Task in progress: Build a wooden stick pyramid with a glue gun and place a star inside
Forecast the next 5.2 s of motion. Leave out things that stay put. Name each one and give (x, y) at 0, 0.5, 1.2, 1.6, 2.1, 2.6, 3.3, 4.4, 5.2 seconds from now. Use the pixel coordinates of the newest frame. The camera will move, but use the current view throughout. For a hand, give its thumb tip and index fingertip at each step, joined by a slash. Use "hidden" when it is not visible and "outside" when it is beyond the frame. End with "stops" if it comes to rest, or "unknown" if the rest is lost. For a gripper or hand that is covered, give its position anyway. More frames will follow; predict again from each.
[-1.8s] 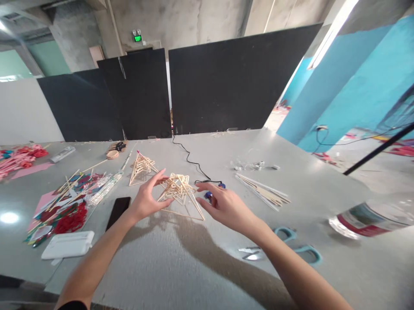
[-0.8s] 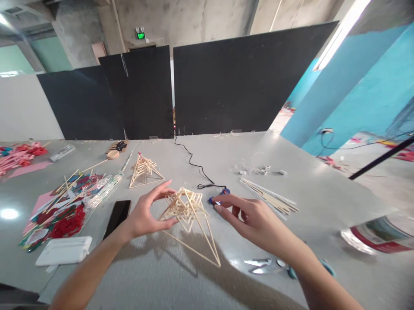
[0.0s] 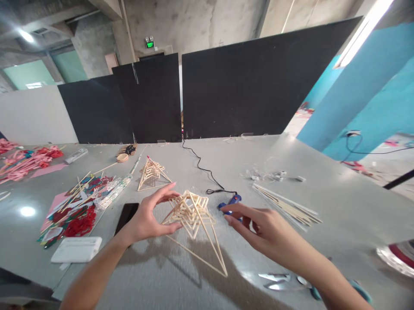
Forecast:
wooden stick pyramid with star pattern: (194, 224) (195, 225) (198, 221) (199, 217) (199, 217) (203, 229) (207, 235) (205, 232) (206, 229)
left hand: (179, 227)/(174, 184) (181, 228)/(174, 184) (184, 224)/(179, 185) (187, 220)/(183, 187) (188, 221)/(184, 189) (188, 232)/(186, 194) (193, 240)/(189, 195) (191, 238)/(188, 196) (196, 236)/(193, 200)
right hand: (227, 214)/(220, 212) (227, 221)/(220, 215) (256, 211)/(246, 207) (283, 205)/(270, 203) (268, 209)/(256, 206) (243, 218)/(231, 206) (221, 230)/(207, 207) (222, 226)/(210, 213) (224, 220)/(213, 210)

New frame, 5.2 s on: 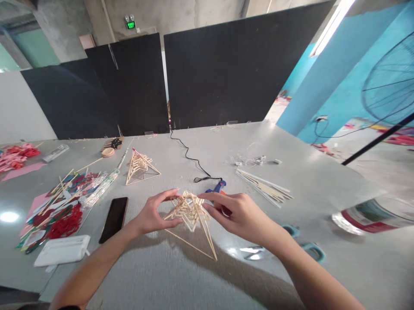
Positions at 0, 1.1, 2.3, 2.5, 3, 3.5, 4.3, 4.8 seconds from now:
right hand: (207, 206)/(197, 198) (206, 198)/(199, 188) stops

